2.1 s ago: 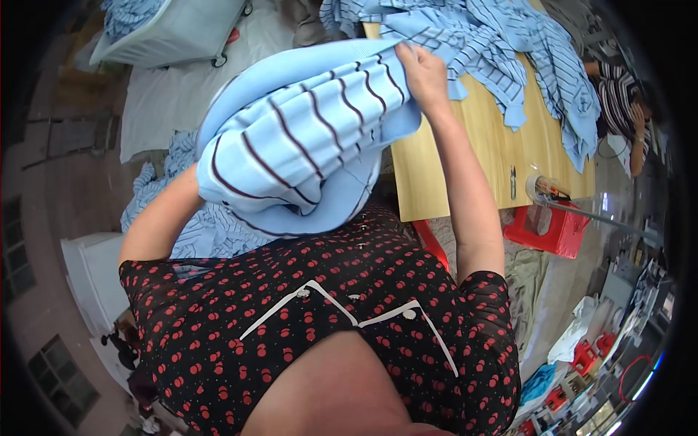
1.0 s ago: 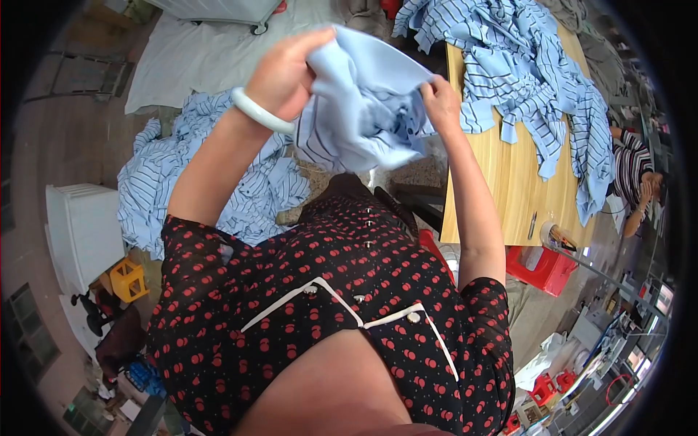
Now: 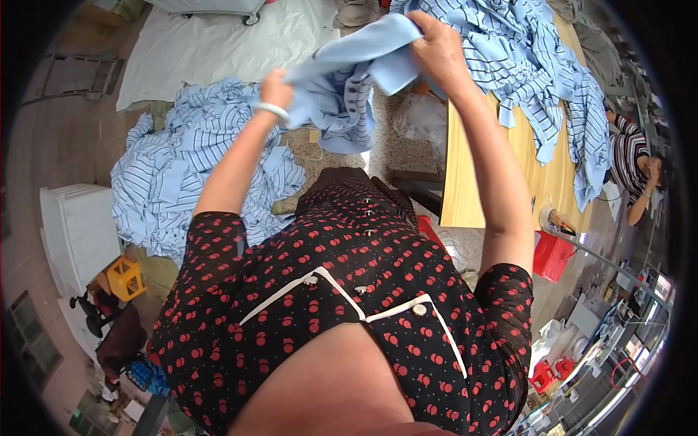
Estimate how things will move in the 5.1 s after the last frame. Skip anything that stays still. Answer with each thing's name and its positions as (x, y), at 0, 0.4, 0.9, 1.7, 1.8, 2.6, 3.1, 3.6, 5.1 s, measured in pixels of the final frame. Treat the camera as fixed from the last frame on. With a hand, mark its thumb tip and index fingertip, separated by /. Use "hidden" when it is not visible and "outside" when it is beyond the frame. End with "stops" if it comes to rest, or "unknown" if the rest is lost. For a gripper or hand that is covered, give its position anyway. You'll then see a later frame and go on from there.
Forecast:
light blue striped shirt: (344, 87) (370, 28) (370, 46) (559, 151) (566, 171) (489, 158) (505, 143) (504, 156) (514, 162)
left hand: (293, 82)/(287, 77) outside outside unknown
right hand: (412, 31)/(400, 18) outside (479, 7)/(467, 3) (509, 161)/(511, 148) (558, 191)/(563, 172) (517, 175)/(524, 170) (472, 113)/(471, 107) (478, 119)/(474, 118) (503, 123)/(505, 120)

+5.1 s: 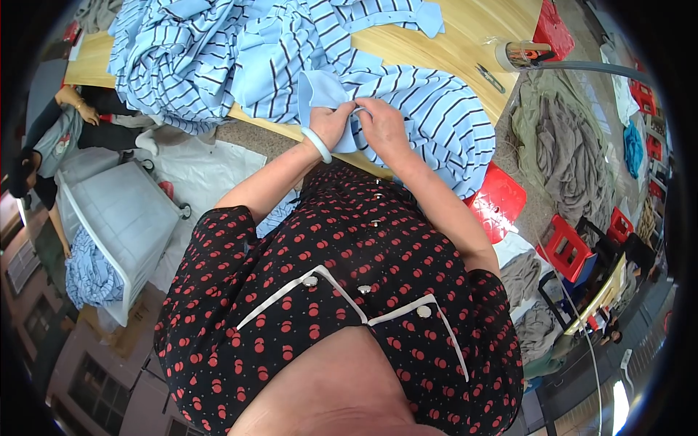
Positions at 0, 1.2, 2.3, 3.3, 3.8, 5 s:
left hand: (350, 106)/(350, 117) (346, 110)/(338, 120) (337, 117)/(336, 118) (364, 107)/(354, 105) (356, 110)/(343, 106) (357, 104)/(349, 110)
right hand: (364, 113)/(360, 104) (356, 112)/(351, 104) (351, 119)/(349, 115) (359, 135)/(361, 130) (360, 119)/(361, 118) (367, 115)/(365, 112)

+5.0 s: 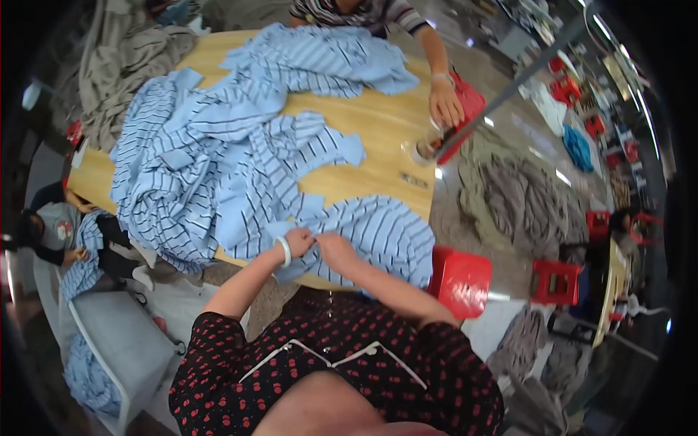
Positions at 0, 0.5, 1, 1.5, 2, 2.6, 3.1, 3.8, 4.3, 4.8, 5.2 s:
left hand: (313, 239)/(309, 245) (312, 246)/(309, 244) (313, 240)/(312, 238) (309, 245)/(309, 243) (304, 243)/(299, 239) (324, 233)/(322, 237) (328, 235)/(322, 237) (333, 241)/(330, 241) (329, 240)/(324, 238) (324, 243)/(322, 242) (319, 240)/(322, 235)
right hand: (321, 245)/(320, 244) (321, 248)/(322, 247) (324, 242)/(321, 239) (325, 243)/(321, 239) (330, 257)/(330, 253) (331, 244)/(331, 240) (334, 245)/(332, 240) (335, 246)/(335, 239) (332, 239)/(335, 240) (335, 243)/(334, 241) (333, 239)/(329, 235)

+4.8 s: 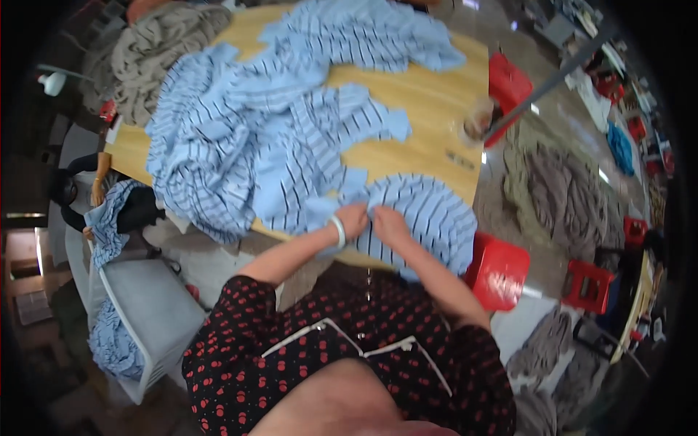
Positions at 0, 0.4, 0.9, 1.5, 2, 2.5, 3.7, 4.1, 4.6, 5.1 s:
left hand: (364, 216)/(362, 215) (360, 212)/(363, 208) (350, 215)/(347, 213) (373, 219)/(368, 205) (379, 205)/(372, 205) (378, 206)/(375, 208) (377, 209)/(374, 207) (375, 210)/(378, 206) (374, 209)/(378, 208) (388, 211)/(380, 202)
right hand: (376, 217)/(375, 215) (374, 213)/(370, 208) (377, 225)/(378, 221) (378, 224)/(380, 222) (385, 211)/(382, 207) (386, 213)/(385, 207) (389, 209)/(386, 208) (389, 211)/(385, 208) (393, 213)/(392, 207) (394, 219)/(392, 216)

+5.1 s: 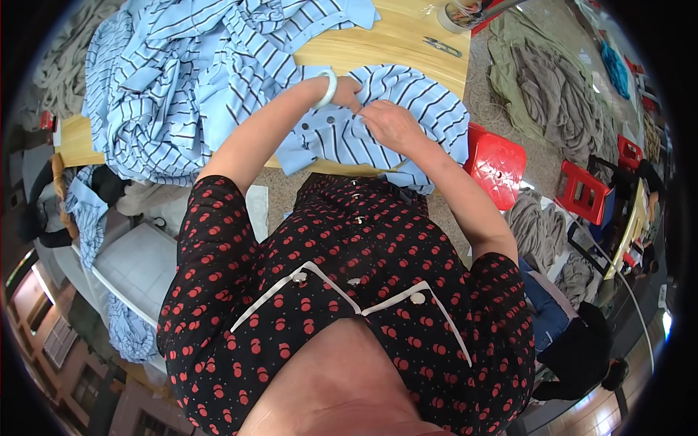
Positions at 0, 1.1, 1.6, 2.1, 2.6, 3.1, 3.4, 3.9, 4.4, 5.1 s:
light blue striped shirt: (382, 104) (388, 124) (382, 125) (408, 120) (409, 113) (376, 130) (371, 124) (374, 126) stops
left hand: (360, 111)/(349, 102) (363, 127)/(361, 117) (371, 114)/(374, 109) (355, 114)/(356, 111) (356, 108)/(357, 112) (381, 138)/(372, 127) (384, 125)/(373, 117) (369, 119)/(367, 115) stops
right hand: (368, 121)/(365, 118) (382, 128)/(378, 124) (389, 124)/(384, 119) (373, 123)/(369, 122) (371, 119)/(366, 115) (385, 125)/(380, 121) (383, 120)/(379, 117) (387, 120)/(376, 111) (386, 113)/(382, 107) (378, 119)/(376, 107)

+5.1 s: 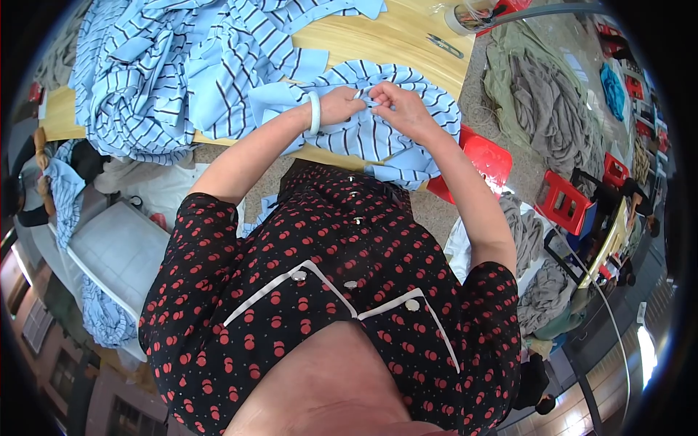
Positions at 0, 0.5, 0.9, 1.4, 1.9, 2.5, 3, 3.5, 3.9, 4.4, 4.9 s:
light blue striped shirt: (371, 120) (369, 120) (369, 119) (370, 119) (374, 126) (372, 124) (375, 124) (385, 138) (386, 155) (379, 427) (376, 428)
left hand: (363, 106)/(364, 107) (367, 106)/(361, 110) (373, 111)/(365, 112) (373, 104)/(359, 104) (373, 112)/(367, 108) (369, 108)/(368, 103) (368, 116)/(364, 113) (393, 143)/(394, 142) (367, 183)/(370, 176) (313, 415)/(306, 408) (273, 303)/(276, 298)
right hand: (374, 111)/(373, 98) (378, 112)/(375, 105) (384, 113)/(382, 108) (386, 107)/(381, 106) (387, 110)/(382, 106) (386, 106)/(382, 100) (388, 107)/(385, 101) (402, 130)/(398, 117) (373, 177)/(370, 171) (348, 219)/(346, 215) (454, 360)/(445, 366)

